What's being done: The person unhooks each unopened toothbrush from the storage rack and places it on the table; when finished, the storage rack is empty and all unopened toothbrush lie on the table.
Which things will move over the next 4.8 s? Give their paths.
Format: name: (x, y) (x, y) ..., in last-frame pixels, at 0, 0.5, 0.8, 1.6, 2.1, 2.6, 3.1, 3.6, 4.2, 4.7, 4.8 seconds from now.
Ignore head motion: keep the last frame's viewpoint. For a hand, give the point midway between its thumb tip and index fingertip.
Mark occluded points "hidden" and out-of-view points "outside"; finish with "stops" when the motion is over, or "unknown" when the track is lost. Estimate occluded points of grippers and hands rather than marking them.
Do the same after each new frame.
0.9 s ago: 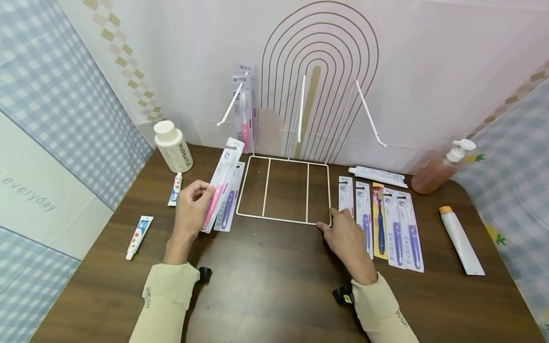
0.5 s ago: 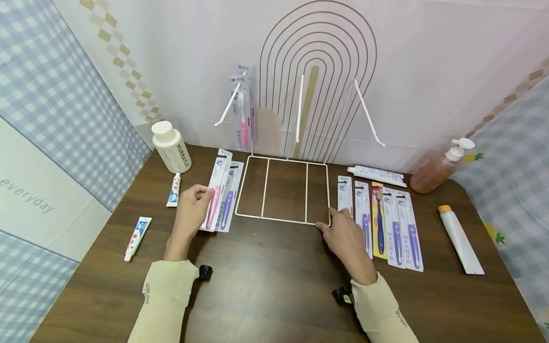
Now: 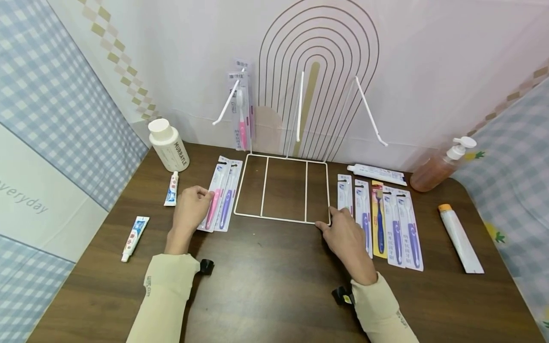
pink toothbrush in white blister pack: (240, 111) (240, 111) (240, 111) (240, 111) (240, 111) (243, 116) (250, 137) (229, 169) (209, 191) (207, 197) (207, 197)
left hand: (214, 194) (213, 195) (214, 196) (222, 149) (237, 118) (242, 121) (248, 139) (229, 162) (210, 179) (209, 184) (210, 184)

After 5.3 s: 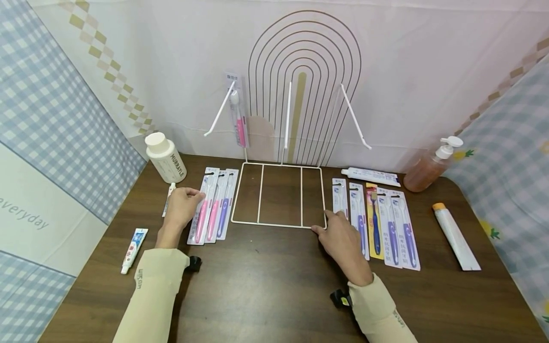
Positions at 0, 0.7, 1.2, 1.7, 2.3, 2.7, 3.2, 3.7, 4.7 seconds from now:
pink toothbrush in white blister pack: (238, 111) (238, 111) (238, 111) (238, 111) (238, 111) (240, 112) (237, 115) (243, 135) (197, 190)
left hand: (205, 194) (206, 195) (206, 196) (206, 194) (231, 127) (238, 122) (238, 126) (239, 141) (199, 180)

